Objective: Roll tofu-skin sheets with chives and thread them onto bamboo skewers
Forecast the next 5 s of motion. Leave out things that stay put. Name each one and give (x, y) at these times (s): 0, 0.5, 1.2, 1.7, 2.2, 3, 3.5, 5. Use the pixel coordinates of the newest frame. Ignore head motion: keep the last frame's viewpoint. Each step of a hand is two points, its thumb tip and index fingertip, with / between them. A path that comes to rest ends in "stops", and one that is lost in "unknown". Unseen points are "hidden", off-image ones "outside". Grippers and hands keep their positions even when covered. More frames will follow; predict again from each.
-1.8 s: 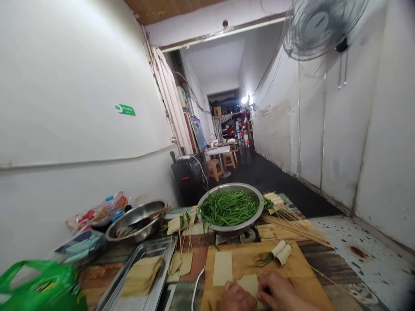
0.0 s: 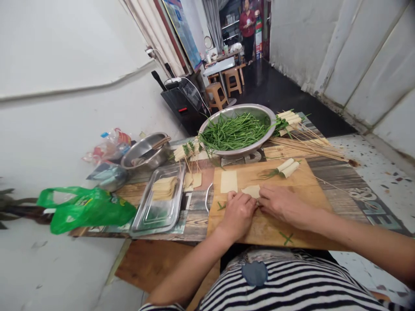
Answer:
tofu-skin sheet wrapping chives: (252, 193) (249, 193) (250, 194) (251, 192) (250, 192) (249, 185) (252, 183) (255, 182)
bamboo skewer with tofu-skin rolls: (290, 168) (290, 168) (290, 168) (290, 168) (290, 168) (290, 168) (290, 168) (267, 199)
left hand: (257, 203)/(254, 208) (254, 205)/(254, 201) (251, 201)/(255, 201) (250, 200)/(251, 199) (251, 195)/(250, 198) (250, 191)/(249, 189) (249, 187)/(250, 187) (253, 186)/(253, 190)
right hand: (259, 203)/(265, 208) (256, 201)/(263, 207) (257, 195)/(258, 202) (258, 200)/(259, 204) (257, 196)/(257, 201) (252, 189)/(254, 191) (299, 175)/(295, 173) (286, 202)/(285, 208)

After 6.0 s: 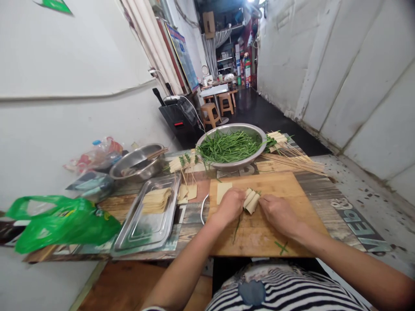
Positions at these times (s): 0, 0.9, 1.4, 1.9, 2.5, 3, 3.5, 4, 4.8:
tofu-skin sheet wrapping chives: (248, 194) (281, 178) (277, 178) stops
bamboo skewer with tofu-skin rolls: (253, 202) (286, 184) stops
small bunch of chives: hidden hidden hidden hidden (235, 134) (239, 121) (232, 127) (226, 134) (235, 128)
left hand: (248, 197)/(246, 206) (293, 193)/(282, 178) (228, 211)/(233, 211) (230, 215)/(236, 213) (231, 213)/(237, 214) (223, 184)/(226, 182) (244, 137)/(239, 125) (240, 125)/(242, 127) (245, 127)/(238, 131)
right hand: (264, 202)/(262, 208) (303, 190)/(299, 189) (244, 144)/(245, 147) (235, 140)/(235, 137) (234, 136)/(235, 133) (244, 118)/(244, 120) (237, 124)/(236, 127) (237, 123)/(238, 124) (239, 130)/(239, 129)

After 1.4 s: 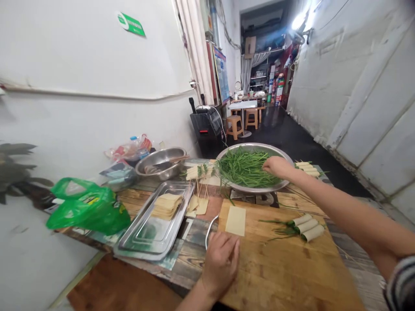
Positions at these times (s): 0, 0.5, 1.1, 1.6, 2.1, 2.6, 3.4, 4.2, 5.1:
small bunch of chives: hidden hidden (257, 154) (265, 144) (256, 149) (249, 155) (261, 152) (262, 141) (261, 159)
left hand: (235, 243)/(241, 244) (237, 249)/(244, 249) (239, 248)/(245, 250) (236, 211)/(239, 208) (269, 163)/(265, 148) (267, 150)/(268, 152) (272, 154)/(264, 156) (263, 146)/(266, 149) (260, 158)/(257, 164)
right hand: (267, 168)/(266, 171) (255, 160)/(257, 156) (255, 156)/(258, 153) (272, 142)/(271, 144) (263, 148)/(261, 150) (263, 146)/(263, 148) (264, 154)/(264, 153) (259, 139)/(264, 142) (270, 157)/(272, 160)

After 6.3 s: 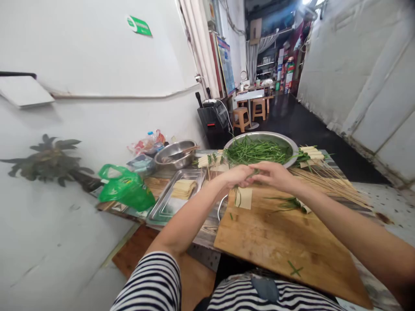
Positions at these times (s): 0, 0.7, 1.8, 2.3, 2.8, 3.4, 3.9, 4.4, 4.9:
small bunch of chives: (239, 187) (246, 194) (245, 203) (244, 202) (245, 202) hidden hidden hidden hidden
left hand: (257, 172)/(253, 178) (252, 194)/(250, 200) (242, 203)/(245, 205) (243, 207)/(243, 204) (244, 205)/(243, 208) (246, 212)/(244, 210) (246, 208)/(245, 211) (241, 208)/(244, 208) (244, 212)/(245, 211)
right hand: (252, 178)/(247, 168) (249, 192)/(251, 194) (248, 211)/(251, 211) (251, 206)/(251, 210) (248, 205)/(246, 209) (248, 208)/(249, 212) (251, 212)/(243, 208) (245, 211)/(244, 213) (243, 209)/(248, 211)

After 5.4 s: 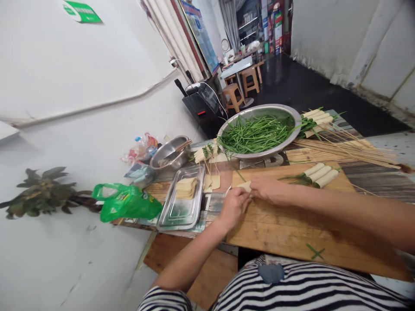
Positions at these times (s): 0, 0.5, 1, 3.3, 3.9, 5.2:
tofu-skin sheet wrapping chives: (314, 169) (314, 169) (314, 169) (314, 169) (308, 191) (295, 183)
rectangular tofu-skin sheet: (245, 187) (246, 187) (244, 188) (252, 183) (284, 176) (286, 178)
bamboo skewer with tofu-skin rolls: (325, 177) (325, 177) (325, 177) (324, 177) (320, 200) (305, 191)
left hand: (251, 197)/(252, 198) (250, 195)/(249, 200) (249, 197)/(248, 193) (250, 186)/(249, 187) (280, 180)/(278, 183) (284, 181)/(282, 188)
right hand: (252, 196)/(256, 198) (251, 194)/(256, 195) (251, 192)/(254, 195) (341, 188)/(333, 178) (350, 209)/(330, 202) (328, 200)/(313, 195)

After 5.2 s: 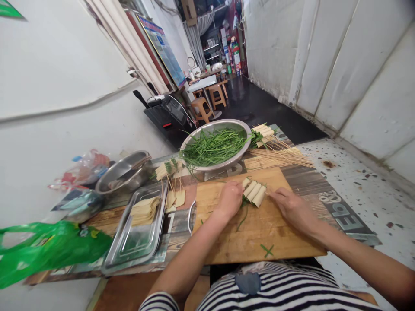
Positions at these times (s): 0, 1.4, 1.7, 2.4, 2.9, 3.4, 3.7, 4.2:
bamboo skewer: hidden hidden hidden (284, 156) (294, 198) (279, 211) stops
left hand: (244, 187)/(243, 194) (254, 199)/(250, 186) (253, 198)/(250, 187) (255, 199)/(248, 186) (254, 200)/(247, 188) stops
right hand: (275, 199)/(266, 196) (281, 202)/(275, 204) (283, 179)/(282, 184) (287, 162)/(286, 166) (317, 216)/(301, 207) (320, 236)/(300, 223) (320, 236)/(299, 223) (319, 235)/(297, 222)

